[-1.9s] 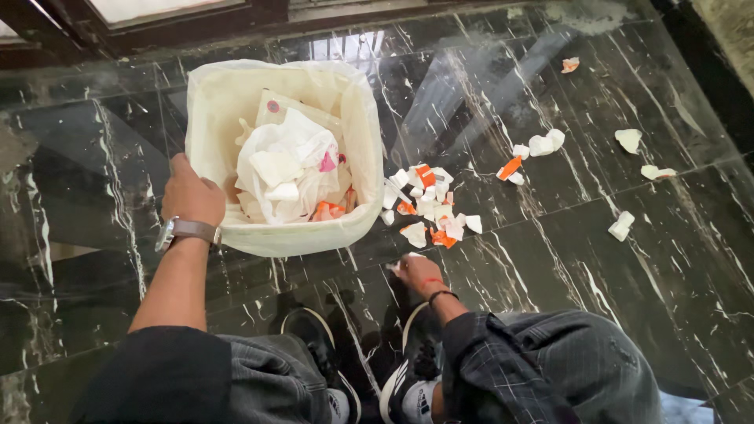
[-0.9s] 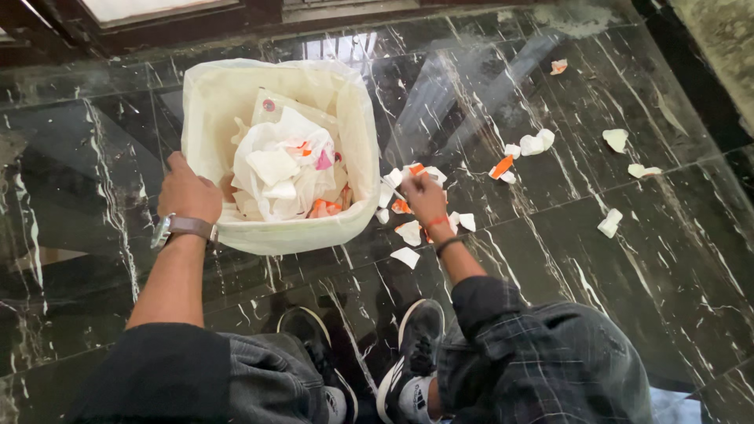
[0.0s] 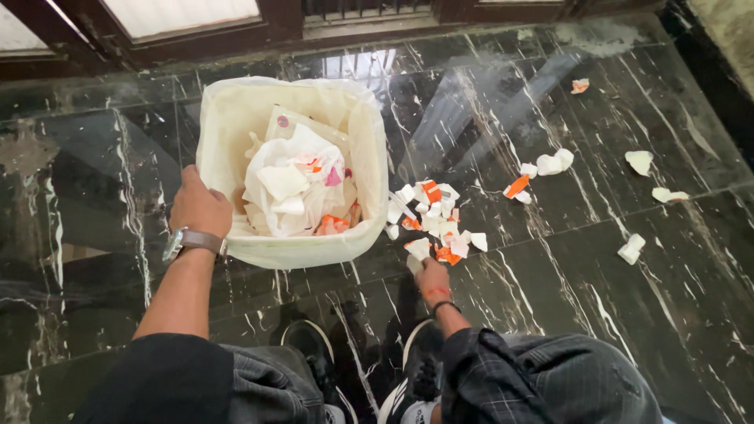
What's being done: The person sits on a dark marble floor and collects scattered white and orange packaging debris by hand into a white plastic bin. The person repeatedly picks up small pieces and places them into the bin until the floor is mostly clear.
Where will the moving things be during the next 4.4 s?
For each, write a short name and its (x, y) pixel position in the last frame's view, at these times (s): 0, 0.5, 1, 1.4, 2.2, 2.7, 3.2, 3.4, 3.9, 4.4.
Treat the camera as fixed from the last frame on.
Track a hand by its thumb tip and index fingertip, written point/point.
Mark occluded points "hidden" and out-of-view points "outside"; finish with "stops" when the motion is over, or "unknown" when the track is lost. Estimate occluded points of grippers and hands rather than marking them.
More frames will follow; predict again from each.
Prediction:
flat white packaging scrap: (415, 264) (388, 140) (311, 194) stops
off-white packaging scrap: (418, 247) (418, 247) (418, 247) (418, 247) (419, 250) (431, 220) (301, 178) stops
orange packaging scrap: (448, 254) (448, 254) (448, 254) (448, 254) (448, 254) (448, 254) (448, 254) (448, 254) (443, 251) (422, 223)
right hand: (422, 270)/(422, 263) (397, 152)/(396, 140) (423, 202)/(429, 199) (421, 263)/(421, 263) (421, 262)/(418, 257) (438, 204)/(431, 208) (371, 159)/(364, 148) (454, 160)/(447, 156) (438, 271)/(438, 267) (420, 222)/(422, 219)

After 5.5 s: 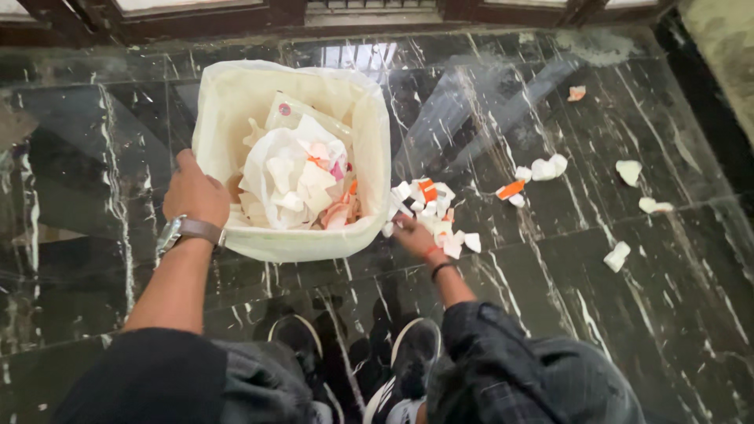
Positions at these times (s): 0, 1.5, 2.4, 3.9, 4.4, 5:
white plastic bin with liner: (291, 161) (297, 171) (285, 179) (285, 179) (299, 165) (282, 162)
white scrap with orange stripe: hidden hidden hidden (440, 133) (336, 104) (304, 142)
white paper with QR code: hidden hidden (400, 219) (400, 219) (400, 219) (381, 208)
left hand: (210, 177)/(191, 156) (217, 190)/(191, 165) (319, 209)/(305, 222) (294, 173)/(288, 172) (227, 170)/(195, 154) (199, 174)/(178, 164)
right hand: (393, 228)/(395, 220) (313, 199)/(313, 172) (408, 163)/(416, 143) (449, 142)/(450, 137) (367, 118)/(373, 99) (377, 207)/(379, 201)

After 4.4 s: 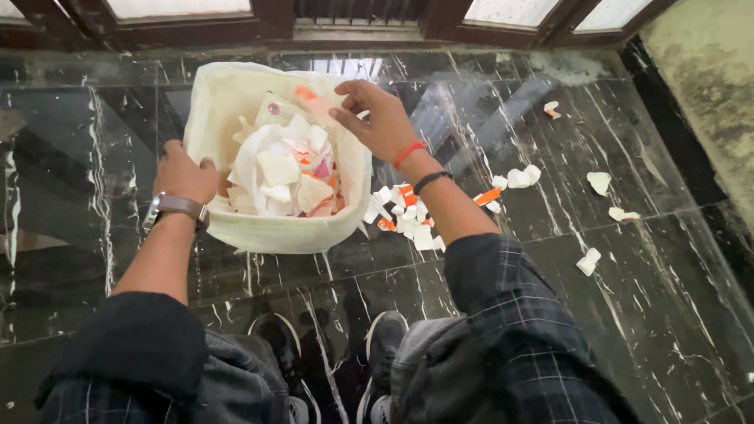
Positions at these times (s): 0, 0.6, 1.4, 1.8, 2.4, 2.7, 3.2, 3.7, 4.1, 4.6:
white plastic bin with liner: (278, 158) (262, 155) (267, 152) (268, 156) (267, 152) (269, 154) (273, 156) (267, 151) (268, 153) (273, 154)
white scrap with orange stripe: (313, 100) (283, 134) stops
white paper with QR code: (376, 208) (359, 212) (389, 95) (245, 143) (238, 188) stops
white foam chunk: hidden hidden (362, 206) (362, 206) (362, 206) (362, 206) (362, 222) (375, 145) (302, 90) (290, 151)
left hand: (209, 162)/(178, 147) (181, 166)/(161, 156) (188, 162)/(170, 154) (187, 168)/(168, 158) (185, 164)/(165, 153) (188, 164)/(170, 156) stops
right hand: (342, 112)/(347, 95) (355, 208)/(358, 204) (409, 94)/(405, 76) (299, 124)/(289, 109) (387, 216)/(384, 202) (366, 227)/(357, 201) (353, 239)/(351, 235) (375, 155)/(383, 133) (305, 115)/(311, 77) (284, 154)/(277, 129)

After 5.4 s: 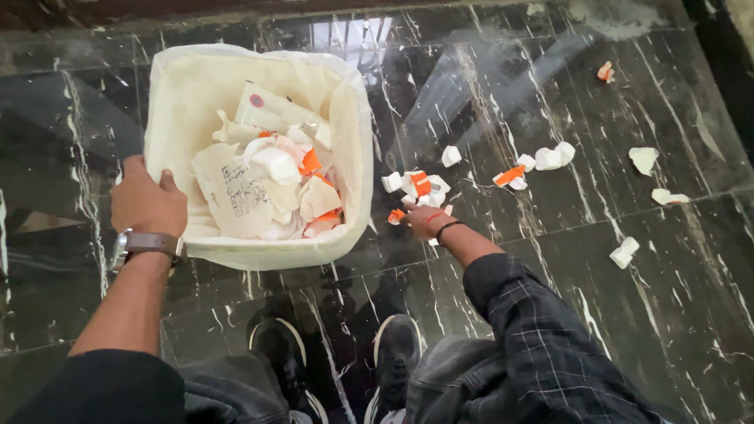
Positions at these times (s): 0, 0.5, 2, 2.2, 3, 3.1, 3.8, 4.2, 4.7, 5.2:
crumpled orange scrap: (396, 217) (385, 212) (304, 204) stops
white foam chunk: hidden hidden hidden hidden hidden hidden hidden (418, 212) (426, 186) (356, 80)
right hand: (410, 235)/(400, 224) (404, 226)/(392, 216) (405, 187)/(410, 174) (429, 217)/(427, 196) (420, 226)/(419, 203) (420, 229)/(417, 202) (414, 225)/(412, 207) (413, 229)/(416, 210) (424, 189)/(433, 180) (372, 83)/(372, 65)

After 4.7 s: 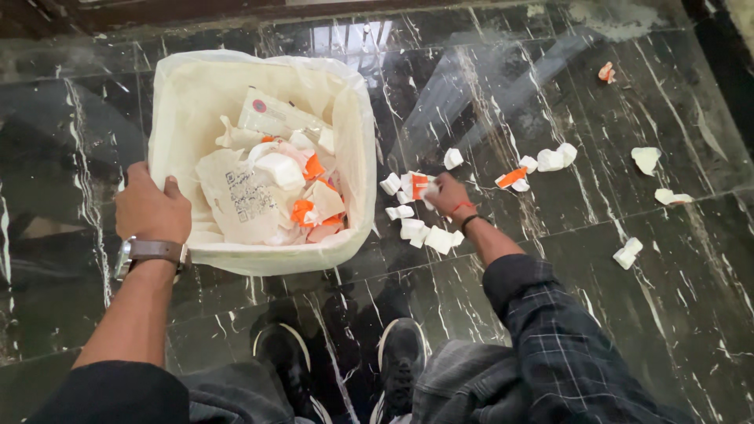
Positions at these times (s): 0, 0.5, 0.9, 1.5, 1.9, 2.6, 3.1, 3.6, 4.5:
white foam chunk: (429, 190) (359, 85) (319, 153) (319, 153) (319, 153) (319, 153) hidden hidden hidden
white foam chunk: (411, 228) (411, 228) (411, 228) (411, 228) (409, 211) (317, 111) (325, 151) stops
square white packaging piece: (419, 238) (419, 238) (419, 238) (419, 238) (419, 238) (419, 238) (419, 238) (414, 237) (324, 110)
right hand: (427, 193)/(436, 183) (375, 88)/(375, 69) (399, 128)/(404, 130) (419, 256)/(411, 238) (410, 218)/(413, 217) (328, 131)/(334, 121) (417, 198)/(421, 185) (425, 256)/(418, 247) (343, 121)/(347, 85)

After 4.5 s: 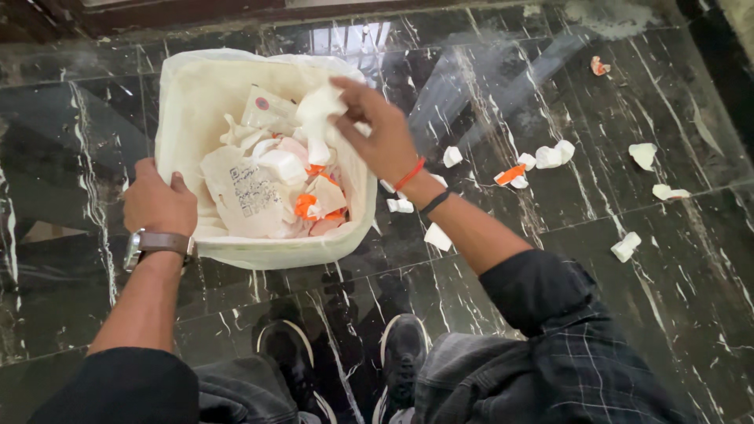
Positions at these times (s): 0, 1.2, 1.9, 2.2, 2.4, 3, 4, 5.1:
white plastic bin with liner: (266, 159) (267, 158) (269, 158) (270, 158) (270, 160) (269, 159) (258, 157) (248, 158)
folded white packaging piece: (437, 237) (429, 234) (421, 222) (423, 227) (420, 235) (412, 239) (268, 211) (268, 211)
square white packaging piece: (319, 108) (334, 192) stops
right hand: (338, 119)/(341, 84) (440, 243)/(428, 229) (426, 244)/(410, 225) (436, 240)/(423, 228) (433, 251)/(423, 237) (421, 255)/(418, 240) (389, 79)/(388, 75) (452, 240)/(452, 239)

